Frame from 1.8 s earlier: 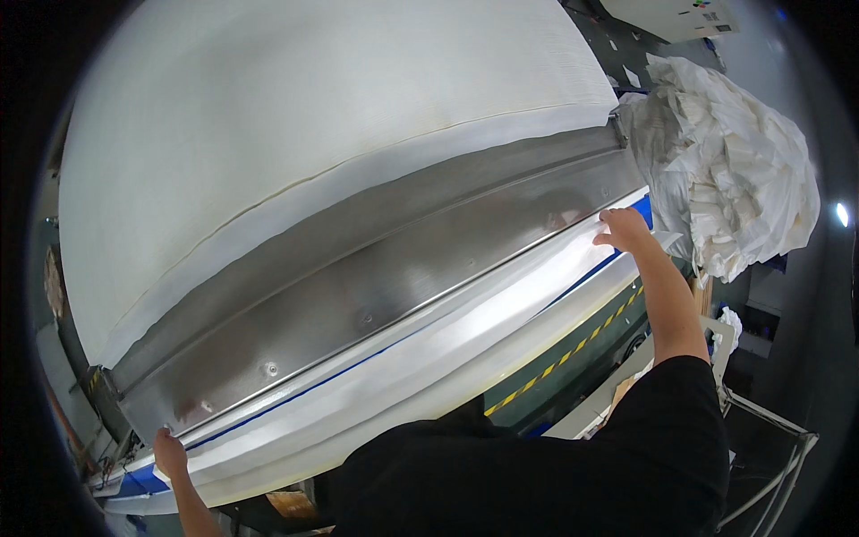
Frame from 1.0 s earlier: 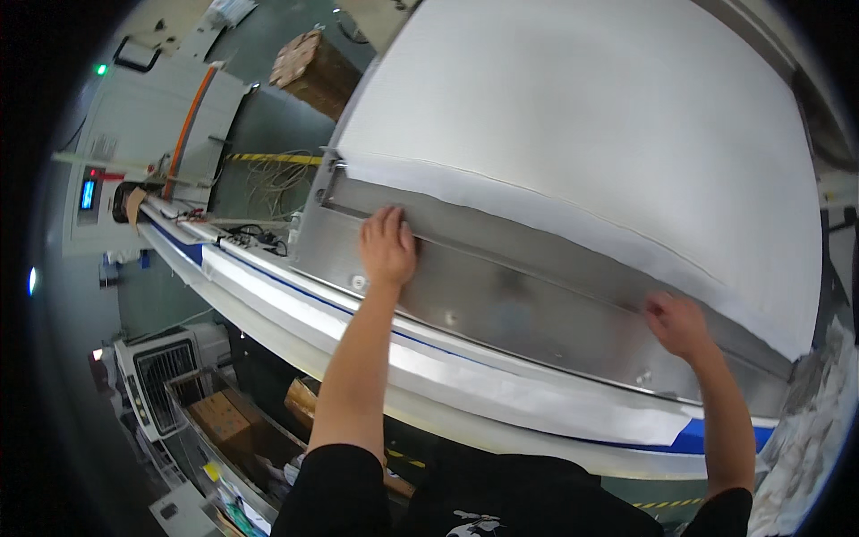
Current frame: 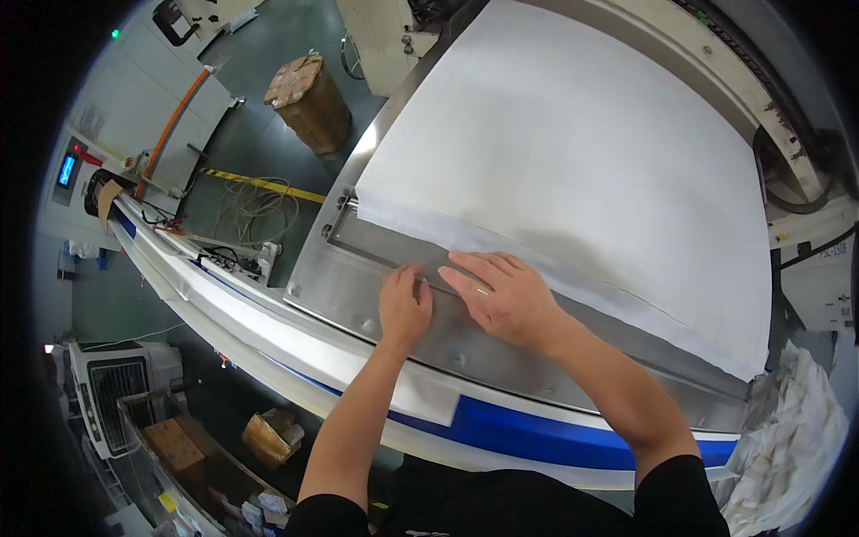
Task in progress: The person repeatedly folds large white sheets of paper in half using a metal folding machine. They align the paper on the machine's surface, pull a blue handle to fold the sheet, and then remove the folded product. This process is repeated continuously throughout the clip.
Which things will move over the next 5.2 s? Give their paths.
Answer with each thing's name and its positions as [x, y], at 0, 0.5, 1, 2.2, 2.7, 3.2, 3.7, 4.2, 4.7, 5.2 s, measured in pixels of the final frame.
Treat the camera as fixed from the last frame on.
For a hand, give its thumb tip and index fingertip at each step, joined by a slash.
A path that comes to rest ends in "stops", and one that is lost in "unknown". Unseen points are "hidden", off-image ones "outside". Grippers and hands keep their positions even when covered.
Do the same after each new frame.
bundle of folded white paper: hidden hidden hidden [469, 237] [517, 269] [570, 299] [596, 337] [610, 310] [543, 452] [508, 449]
left hand: [423, 286]/[419, 268] [411, 274]/[402, 254] [414, 278]/[404, 257] [380, 217]/[375, 195] [365, 227]/[367, 208] [350, 210]/[357, 198] [320, 189]/[317, 191] [314, 189]/[323, 181] [274, 348]/[280, 341] [283, 361]/[279, 352]
right hand: [473, 297]/[450, 275] [470, 263]/[469, 243] [401, 182]/[406, 182] [405, 176]/[410, 176] [441, 225]/[449, 223] [713, 335]/[709, 345] [745, 371]/[743, 366] [770, 383]/[769, 375] [737, 457]/[735, 454] [722, 471]/[722, 472]

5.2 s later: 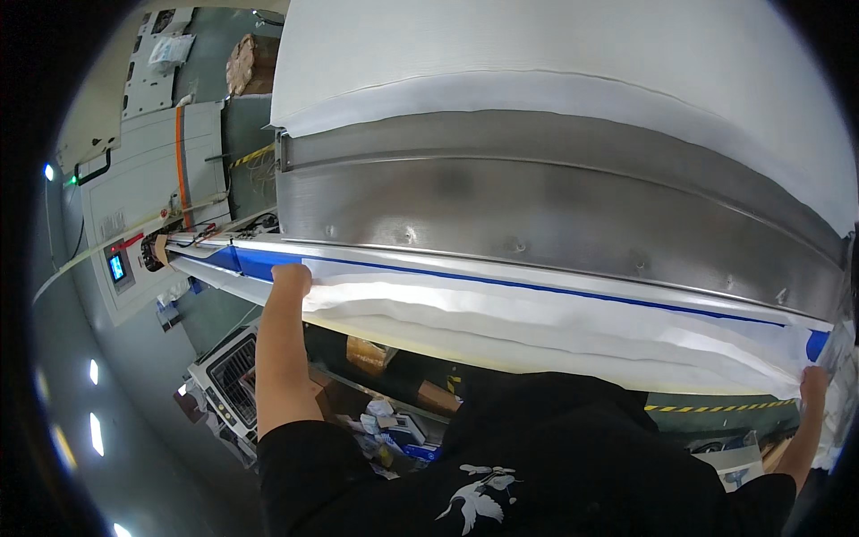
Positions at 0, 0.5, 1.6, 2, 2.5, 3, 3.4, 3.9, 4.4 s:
bundle of folded white paper: [550, 320] [566, 314] [324, 287] [324, 287] [324, 287] [324, 287] hidden hidden hidden
bundle of folded white paper: hidden hidden hidden hidden [458, 83] [565, 114] [612, 132] [624, 169] [621, 108]
left hand: [298, 290]/[296, 284] [297, 250]/[294, 232] [375, 162]/[357, 149] [376, 163]/[360, 149] [321, 116]/[302, 93] [310, 150]/[304, 124] [294, 126]/[298, 125] [278, 131]/[280, 138] [244, 149]/[253, 137]
right hand: [808, 376]/[807, 377] [778, 376]/[784, 360] [394, 89]/[402, 80] [325, 77]/[332, 73] [322, 74]/[331, 71] [565, 77]/[582, 85] [813, 166]/[815, 186] [845, 228]/[843, 218] unknown

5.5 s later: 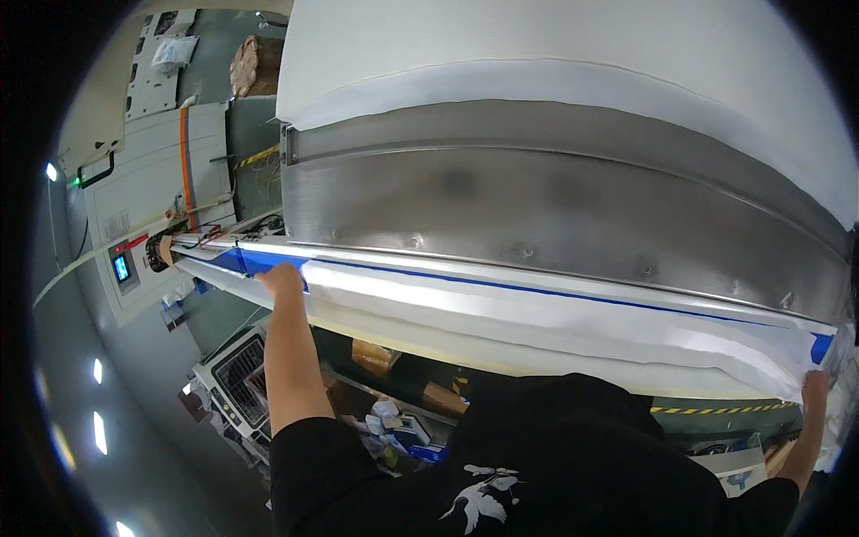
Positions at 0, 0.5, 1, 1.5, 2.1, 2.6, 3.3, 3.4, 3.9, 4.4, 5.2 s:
bundle of folded white paper: [550, 322] [589, 324] [205, 244] [205, 244] [205, 244] [205, 244] [205, 244] [205, 244] hidden hidden hidden
bundle of folded white paper: hidden hidden hidden hidden hidden [432, 76] [464, 103] [531, 96] [578, 106] [627, 147] [583, 163]
left hand: [289, 275]/[287, 278] [308, 258]/[308, 248] [320, 235]/[318, 223] [352, 157]/[338, 144] [362, 154]/[349, 141] [317, 132]/[297, 118] [308, 131]/[297, 118] [305, 138]/[298, 122] [304, 127]/[304, 117] [273, 134]/[276, 131] [225, 202]/[233, 188]
right hand: [809, 381]/[808, 381] [790, 377]/[795, 363] [774, 352]/[786, 336] [715, 208]/[718, 203] [309, 86]/[316, 81] [312, 79]/[318, 78] [312, 95]/[322, 90] [354, 95]/[369, 86] [784, 122]/[788, 148] [846, 206]/[845, 201] unknown

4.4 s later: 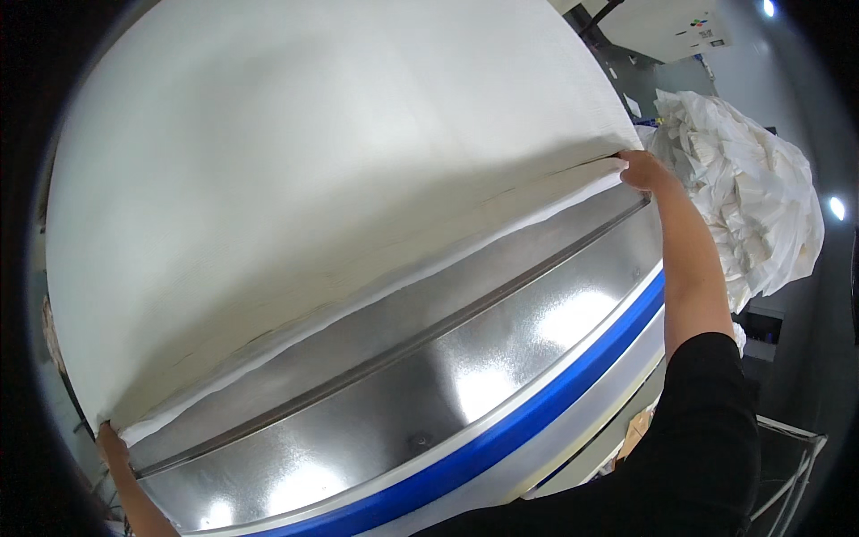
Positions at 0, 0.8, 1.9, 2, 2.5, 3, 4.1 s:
bundle of folded white paper: [376, 275] [339, 345] [414, 461] [429, 454] [450, 449] [411, 476] outside
right hand: [621, 165]/[617, 160] [702, 209]/[693, 194] [677, 313]/[675, 306] [673, 314]/[671, 300] [632, 321]/[632, 308] [597, 362]/[591, 340] [393, 531]/[384, 518]

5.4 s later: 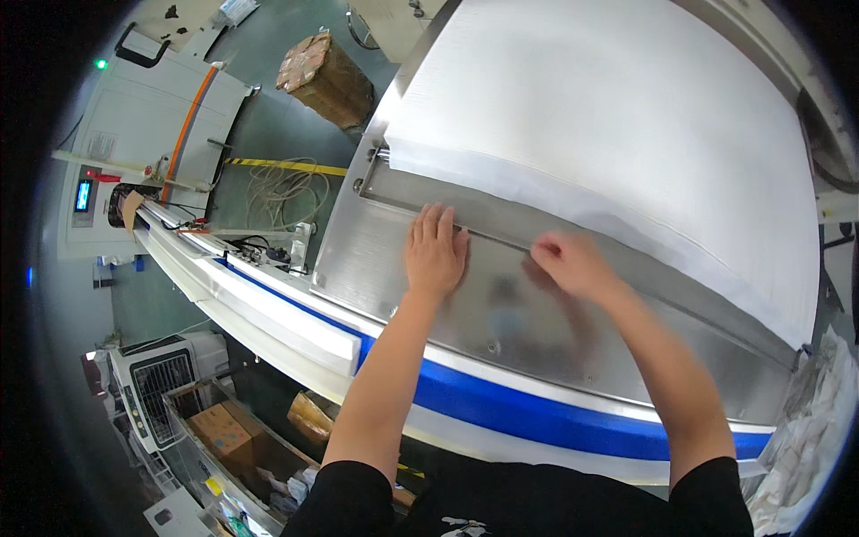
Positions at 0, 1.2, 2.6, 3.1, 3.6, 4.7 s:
bundle of folded white paper: hidden [497, 169] [646, 280] [669, 260] [588, 399] [564, 429]
left hand: [461, 235]/[448, 212] [417, 157]/[413, 133] [340, 139]/[336, 137] [350, 137]/[358, 133] [282, 289]/[293, 281] [326, 307]/[327, 295]
right hand: [537, 252]/[541, 254] [451, 121]/[455, 124] [795, 335]/[794, 331] [815, 353]/[815, 343] [782, 437]/[782, 426] [730, 468]/[733, 459]

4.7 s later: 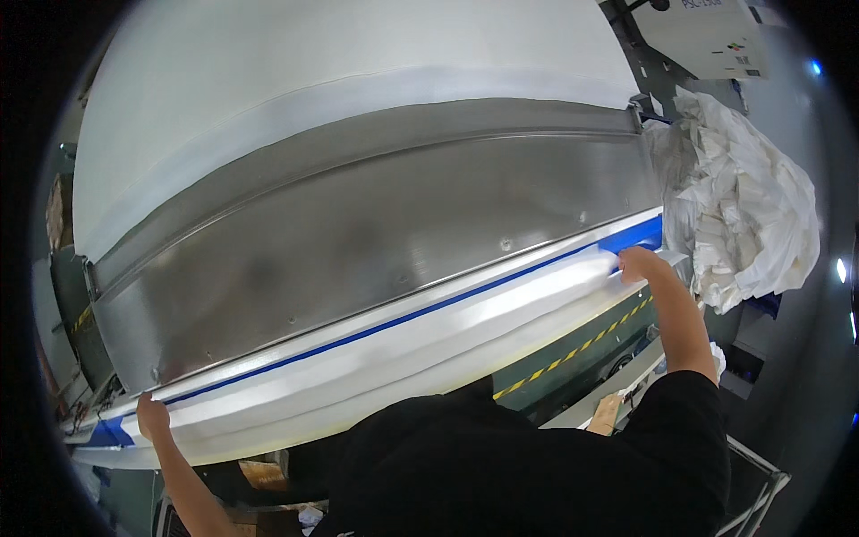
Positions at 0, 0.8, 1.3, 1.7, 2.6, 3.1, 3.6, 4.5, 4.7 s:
bundle of folded white paper: [409, 345] [218, 414] [218, 414] [218, 414] [218, 414] hidden hidden hidden hidden
bundle of folded white paper: hidden hidden hidden [133, 181] [167, 165] [180, 149] [260, 122] [393, 99] [387, 99]
left hand: [151, 401]/[147, 390] [142, 258]/[130, 251] [145, 262]/[135, 252] [110, 241]/[95, 226] [105, 254]/[94, 240] [104, 242]/[93, 229] [103, 264]/[95, 243] [83, 258]/[84, 255] [82, 259]/[84, 261]
right hand: [628, 282]/[626, 270] [236, 161]/[246, 157] [101, 192]/[106, 187] [101, 186]/[106, 182] [193, 143]/[206, 132] [261, 118]/[268, 101] [179, 157]/[202, 145] [619, 90]/[619, 87] [623, 92]/[623, 90]

